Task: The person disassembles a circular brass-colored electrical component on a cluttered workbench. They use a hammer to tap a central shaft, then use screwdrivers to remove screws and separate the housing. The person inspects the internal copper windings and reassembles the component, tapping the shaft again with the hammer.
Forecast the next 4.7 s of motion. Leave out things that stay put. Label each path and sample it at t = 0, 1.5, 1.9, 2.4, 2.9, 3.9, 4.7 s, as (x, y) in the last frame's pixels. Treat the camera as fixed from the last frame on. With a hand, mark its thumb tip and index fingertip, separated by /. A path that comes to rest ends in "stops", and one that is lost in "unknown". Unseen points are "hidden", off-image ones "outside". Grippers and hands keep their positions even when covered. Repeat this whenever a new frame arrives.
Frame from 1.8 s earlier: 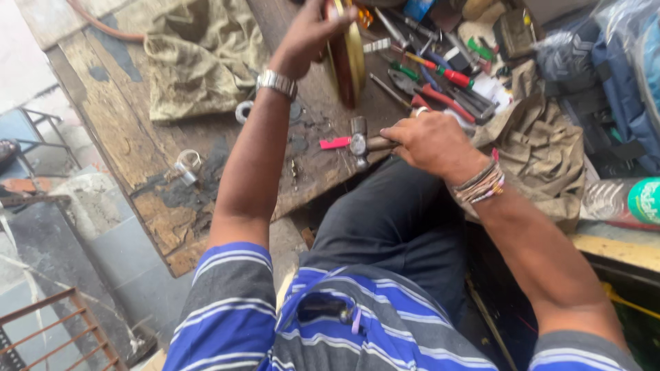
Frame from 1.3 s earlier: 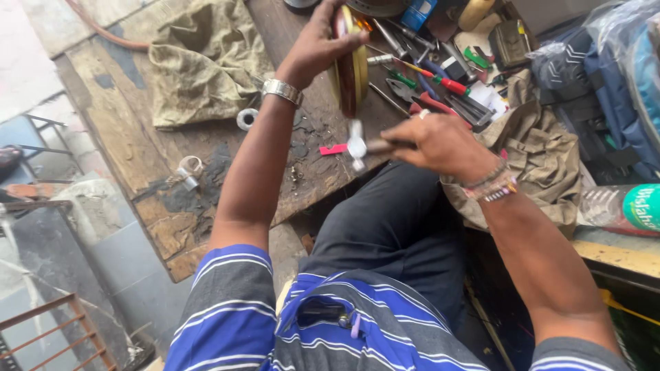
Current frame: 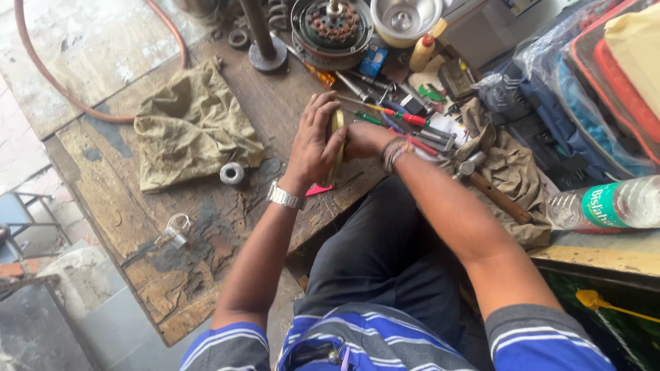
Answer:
round brass motor housing with shaft: (336, 142) (338, 129) (350, 122) (352, 111) (345, 112) (332, 117) (313, 122)
long red-handled screwdriver: (391, 111) (391, 111) (391, 111) (391, 111) (391, 111) (403, 95) (387, 115)
left hand: (341, 129)/(336, 102) (343, 113)/(338, 85) (357, 112)/(336, 70) (360, 104)/(338, 61) (353, 105)/(332, 64) (339, 98)/(313, 65) (314, 101)/(284, 73)
right hand: (339, 153)/(350, 147) (350, 134)/(358, 136) (362, 124)/(368, 125) (364, 121)/(367, 116) (360, 124)/(363, 115) (401, 124)/(411, 108) (405, 110)/(403, 109)

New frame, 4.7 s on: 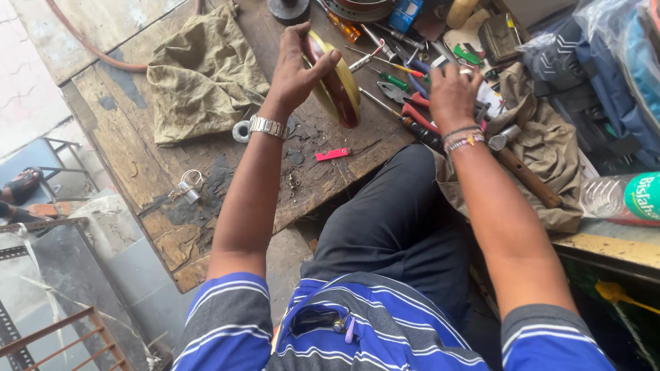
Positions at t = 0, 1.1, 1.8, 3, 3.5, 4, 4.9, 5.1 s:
round brass motor housing with shaft: (334, 80) (335, 108) (331, 115) (352, 122) (348, 118) (360, 102) (355, 100) (346, 95)
ball-peen hammer with wooden handle: (522, 168) (511, 173) (439, 132) (504, 149) (516, 167) stops
long red-handled screwdriver: (416, 73) (357, 84) (357, 84) (357, 84) (357, 84) (357, 84) hidden hidden
left hand: (337, 56)/(307, 24) (349, 137)/(313, 58) (335, 153)/(307, 63) (349, 132)/(320, 89) (319, 113)/(299, 98) (371, 100)/(340, 51) (367, 111)/(333, 48) (355, 100)/(323, 45)
right hand: (435, 74)/(432, 72) (494, 173)/(506, 149) (437, 122)/(435, 128) (493, 159)/(512, 135) (350, 143)/(374, 106) (384, 111)/(388, 106) (377, 127)/(375, 113) (367, 141)/(372, 114)

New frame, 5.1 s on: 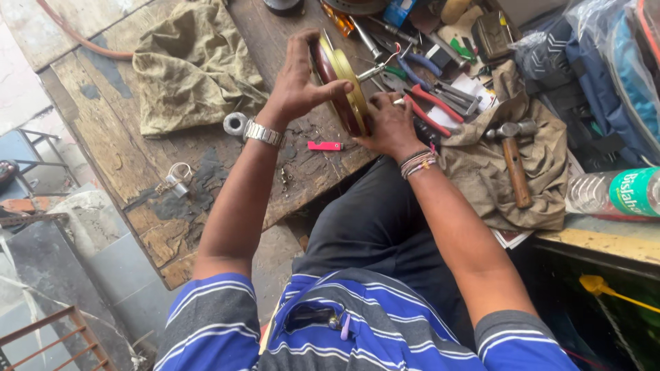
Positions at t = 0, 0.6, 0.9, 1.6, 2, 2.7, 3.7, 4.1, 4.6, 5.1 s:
round brass motor housing with shaft: (341, 85) (354, 88) (355, 89) (364, 115) (352, 113) (364, 106) (360, 100) (359, 108) (368, 114) (364, 105)
long red-handled screwdriver: hidden (375, 121) (407, 129) (376, 134) (373, 113) stops
short green-handled screwdriver: (391, 70) (391, 70) (391, 70) (391, 70) (391, 70) hidden (401, 135) (412, 110) (411, 123) (439, 112)
left hand: (351, 90)/(318, 31) (371, 90)/(334, 32) (373, 93)/(333, 33) (386, 159)/(345, 80) (375, 142)/(330, 67) (386, 130)/(347, 55) (367, 96)/(343, 48) (379, 132)/(344, 66) (392, 150)/(352, 72) (383, 132)/(355, 65)
right hand: (362, 134)/(367, 106) (390, 130)/(402, 123) (443, 119)/(459, 110) (403, 141)/(412, 131) (392, 136)/(393, 123) (383, 82)/(396, 72) (396, 141)/(396, 128) (408, 113)/(417, 103) (402, 118)/(411, 108) (435, 114)/(439, 110)

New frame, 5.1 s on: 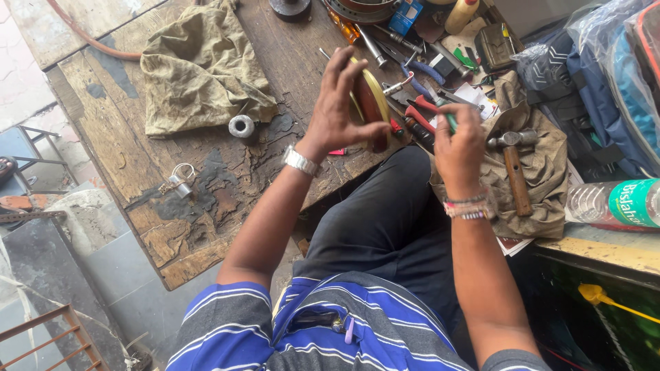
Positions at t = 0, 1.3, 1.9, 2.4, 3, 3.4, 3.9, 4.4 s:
round brass motor housing with shaft: (370, 103) (348, 110) (337, 109) (330, 113) (315, 114) (317, 112) (323, 97) (325, 95)
ball-peen hammer with wooden handle: (514, 168) (478, 116) (432, 116) (466, 92) (407, 113) (418, 114) (511, 168) (510, 169)
short green-handled screwdriver: (445, 111) (411, 70) stops
left hand: (388, 130)/(363, 62) (357, 152)/(330, 55) (346, 149)/(318, 55) (338, 149)/(308, 59) (326, 151)/(292, 62) (330, 150)/(293, 60) (339, 105)/(294, 43) (296, 46)/(305, 60)
right hand: (441, 114)/(444, 111) (460, 120)/(457, 122) (432, 119)/(428, 118) (454, 101)/(449, 103) (404, 113)/(401, 113) (411, 125)/(411, 121) (506, 181)/(515, 164) (324, 147)/(358, 99)

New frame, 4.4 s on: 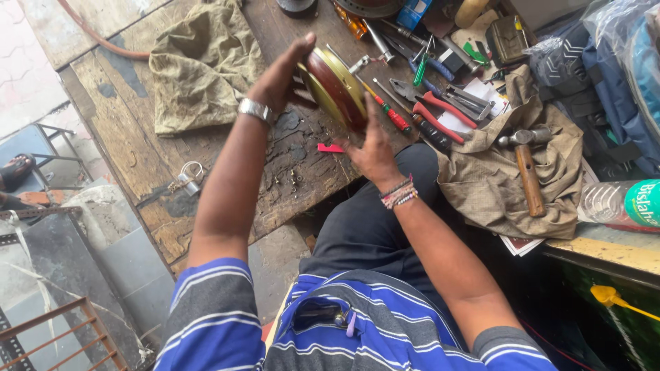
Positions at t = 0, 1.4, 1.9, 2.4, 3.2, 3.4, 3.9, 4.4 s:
round brass motor housing with shaft: (335, 90) (358, 103) (354, 89) (343, 74) (360, 112) (362, 112) (360, 117) (358, 154)
short green-handled screwdriver: (422, 67) (422, 67) (422, 67) (422, 67) (449, 68) (438, 70) (403, 145) (390, 157)
left hand: (306, 40)/(315, 54) (364, 54)/(365, 34) (345, 32)/(349, 26) (330, 3)/(337, 23) (380, 138)/(345, 53) (380, 133)/(347, 56) (360, 113)/(340, 69) (334, 105)/(359, 102)
right hand: (335, 143)/(369, 93) (368, 104)/(382, 102) (411, 97)/(430, 75) (396, 120)/(398, 112) (441, 70)/(453, 62) (437, 73)/(449, 67) (391, 145)/(398, 135) (380, 164)/(388, 155)

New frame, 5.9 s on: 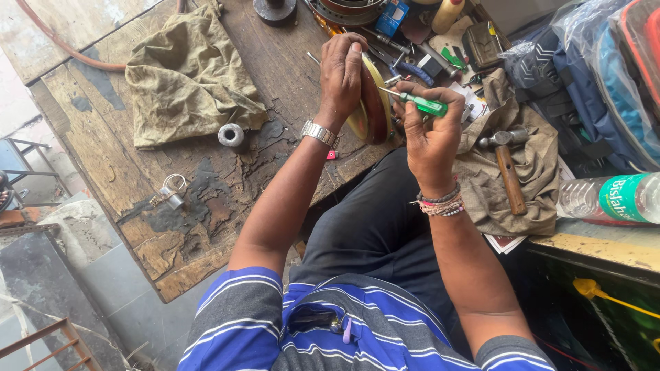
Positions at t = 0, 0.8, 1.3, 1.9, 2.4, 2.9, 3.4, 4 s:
round brass motor housing with shaft: (370, 99) (375, 102) (370, 123) (376, 122) (349, 106) (358, 107) (360, 108) (311, 104)
short green-handled screwdriver: (416, 101) (412, 105) (430, 126) (399, 116) (447, 117) (425, 85) stops
left hand: (355, 47)/(363, 47) (383, 101)/(362, 45) (381, 155)/(359, 76) (388, 151)/(369, 74) (354, 92)/(338, 43) (365, 86)/(355, 43) (370, 96)/(365, 49) (280, 84)/(280, 56)
right hand: (409, 104)/(425, 92) (403, 105)/(416, 97) (425, 129)/(441, 116) (394, 117)/(407, 110) (442, 116)/(455, 114) (385, 124)/(381, 98) (373, 119)/(379, 112) (384, 129)/(398, 104)

